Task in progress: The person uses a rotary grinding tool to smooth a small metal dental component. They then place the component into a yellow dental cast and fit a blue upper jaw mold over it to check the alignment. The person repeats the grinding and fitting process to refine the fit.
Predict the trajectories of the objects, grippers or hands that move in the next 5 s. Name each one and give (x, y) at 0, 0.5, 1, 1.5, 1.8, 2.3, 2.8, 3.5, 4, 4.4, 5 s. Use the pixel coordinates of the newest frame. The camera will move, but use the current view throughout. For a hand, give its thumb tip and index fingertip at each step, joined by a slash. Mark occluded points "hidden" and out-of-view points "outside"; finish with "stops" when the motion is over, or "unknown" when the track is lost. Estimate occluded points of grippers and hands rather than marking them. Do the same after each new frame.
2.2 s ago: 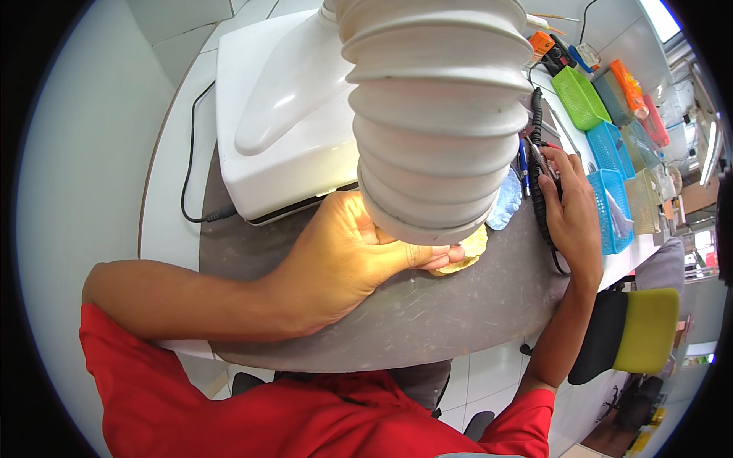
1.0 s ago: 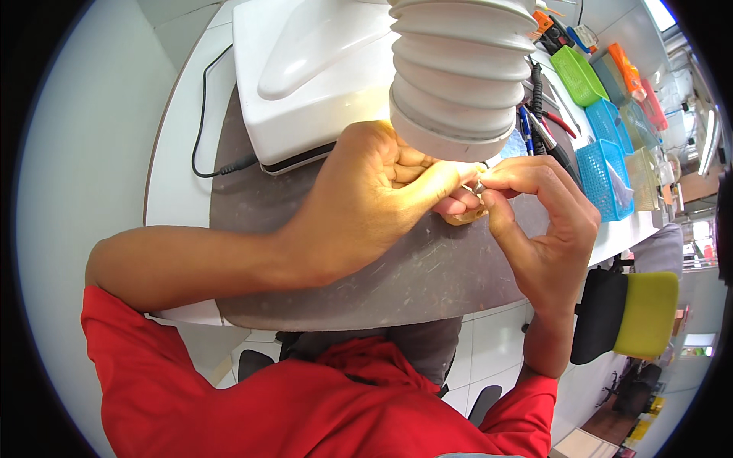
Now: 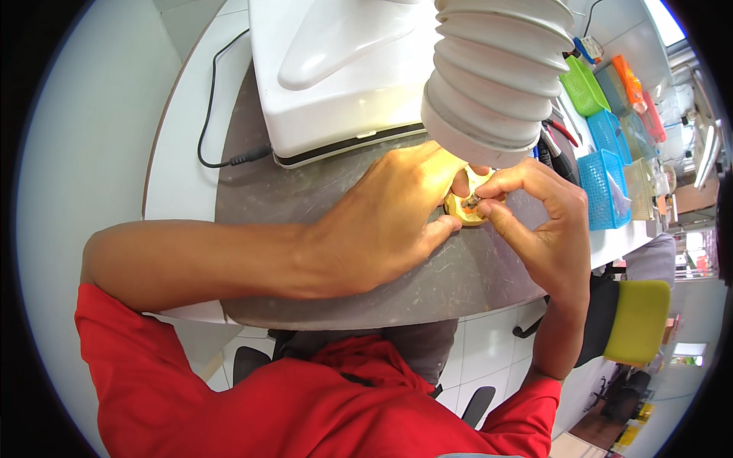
small metal dental crown piece: (472, 203) (478, 196) (484, 184) (480, 181) (474, 177) hidden hidden hidden (507, 183) (495, 167) hidden
yellow dental cast: (467, 202) (469, 198) (480, 196) (479, 193) (479, 191) (470, 198) (475, 194) (482, 200) (484, 201) (475, 190) (470, 190)
blue upper jaw mold: (525, 158) (525, 158) (525, 158) (525, 158) (517, 170) (519, 211) (527, 193) (519, 196) (522, 198) (515, 185) (509, 187)
left hand: (453, 219)/(469, 174) (458, 212)/(476, 172) (473, 192)/(473, 159) (481, 206)/(475, 161) (470, 194)/(471, 157) (446, 167)/(462, 154) (476, 203)/(477, 159) (490, 225)/(482, 157) (479, 237)/(470, 157) (475, 222)/(465, 156) (476, 199)/(468, 146)
right hand: (489, 206)/(490, 189) (486, 209)/(490, 185) (468, 218)/(496, 178) (518, 188)/(542, 153) (527, 159)/(536, 153) (517, 238)/(536, 209) (520, 215)/(546, 160) (510, 236)/(537, 164) (502, 253)/(537, 166) (503, 233)/(532, 165) (506, 221)/(522, 154)

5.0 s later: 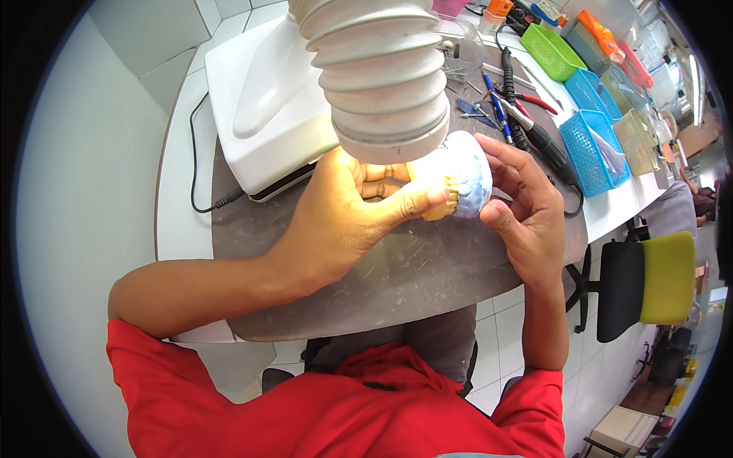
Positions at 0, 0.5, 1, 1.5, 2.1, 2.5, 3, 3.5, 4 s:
small metal dental crown piece: hidden hidden (421, 170) (472, 202) (512, 229) (540, 249) (528, 243) hidden hidden
yellow dental cast: (433, 187) (430, 179) (424, 192) (472, 224) (493, 228) (500, 260) (496, 262) (483, 282) (482, 286)
blue upper jaw mold: (468, 174) (465, 169) (460, 175) (485, 182) (501, 184) (503, 210) (508, 216) (510, 240) (511, 243)
left hand: (435, 194)/(425, 144) (445, 206)/(424, 167) (456, 227)/(413, 153) (472, 252)/(463, 212) (464, 278)/(444, 176) (454, 272)/(465, 184) (438, 269)/(472, 192) (455, 282)/(489, 220) (456, 281)/(495, 223)
right hand: (473, 209)/(481, 137) (455, 223)/(486, 162) (427, 216)/(481, 150) (452, 240)/(526, 159) (460, 261)/(537, 163) (447, 296)/(522, 178) (442, 276)/(503, 180) (445, 277)/(495, 185) (446, 280)/(492, 186)

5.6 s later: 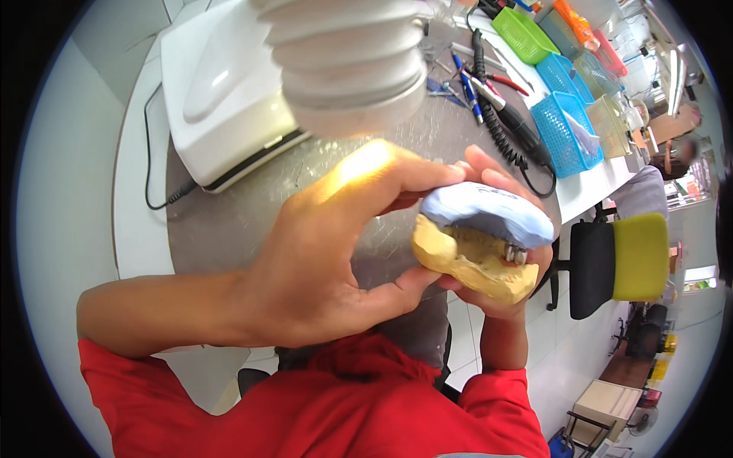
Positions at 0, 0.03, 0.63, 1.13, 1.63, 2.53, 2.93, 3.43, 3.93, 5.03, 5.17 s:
small metal dental crown piece: (515, 254) (511, 243) (434, 196) (422, 189) (402, 198) (396, 182) (413, 170) (416, 165) (415, 166) (416, 176) (416, 176)
yellow dental cast: (473, 261) (471, 252) (429, 208) (420, 200) (406, 185) stops
blue upper jaw mold: (488, 212) (481, 204) (448, 171) (439, 160) (449, 131) stops
rotary grinding tool with disc: (517, 127) (517, 127) (517, 127) (517, 127) (517, 127) (517, 127) (511, 110) (490, 136) (475, 162) (471, 169) (471, 168)
left hand: (421, 272)/(451, 178) (422, 270)/(448, 173) (406, 224)/(402, 162) (413, 214)/(413, 195) (390, 214)/(399, 190) (392, 188)/(399, 177) (408, 176)/(412, 159) (412, 175)/(416, 158) (407, 166)/(418, 162) (415, 171)/(426, 177) (415, 172)/(427, 176)
right hand: (425, 277)/(486, 166) (426, 277)/(486, 165) (439, 227)/(459, 145) (445, 197)/(454, 136) (452, 183)/(464, 149) (471, 165)/(485, 136) (515, 100)/(514, 86) (435, 160)/(470, 136) (415, 207)/(470, 162) (412, 211)/(473, 171) (413, 209)/(474, 173)

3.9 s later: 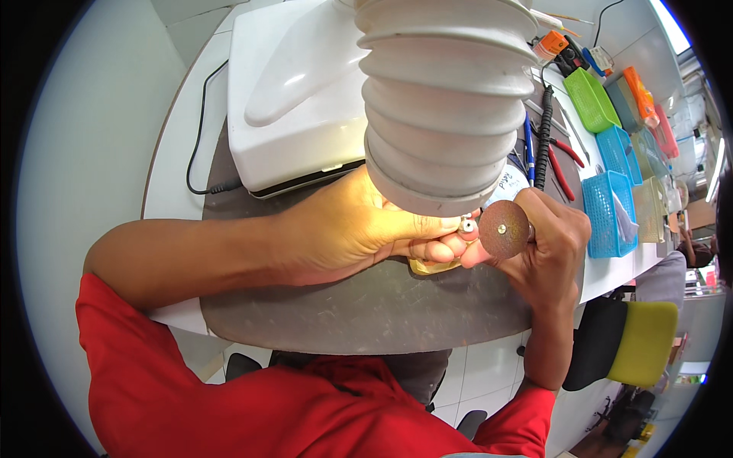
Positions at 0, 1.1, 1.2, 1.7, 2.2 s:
left hand: (461, 226)/(472, 222) (468, 235)/(475, 239) stops
right hand: (452, 258)/(517, 227) (449, 261)/(517, 237) (450, 259)/(518, 240) stops

